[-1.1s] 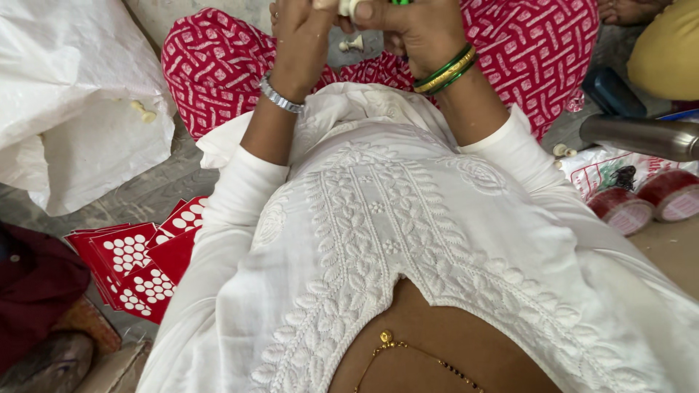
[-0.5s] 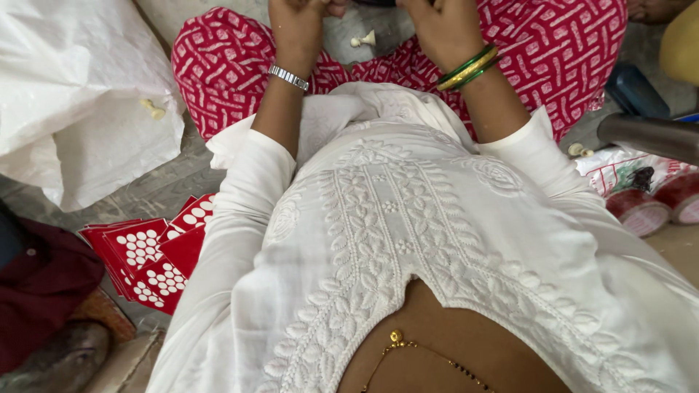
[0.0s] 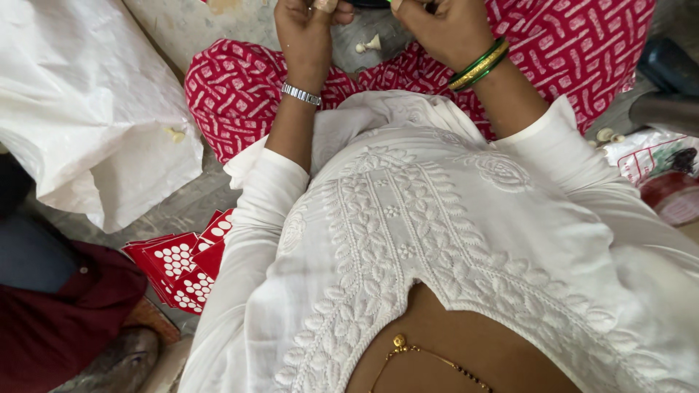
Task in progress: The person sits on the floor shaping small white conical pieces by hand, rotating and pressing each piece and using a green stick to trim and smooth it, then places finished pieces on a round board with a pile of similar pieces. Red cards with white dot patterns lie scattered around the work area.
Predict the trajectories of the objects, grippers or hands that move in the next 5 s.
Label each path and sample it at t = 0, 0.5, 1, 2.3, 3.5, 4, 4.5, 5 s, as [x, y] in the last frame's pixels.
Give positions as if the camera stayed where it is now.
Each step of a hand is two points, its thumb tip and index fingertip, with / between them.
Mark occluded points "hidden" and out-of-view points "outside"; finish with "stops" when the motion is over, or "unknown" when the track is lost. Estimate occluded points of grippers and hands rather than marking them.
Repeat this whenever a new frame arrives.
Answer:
right hand: outside/[407, 16] [401, 1]/outside outside outside outside outside outside outside

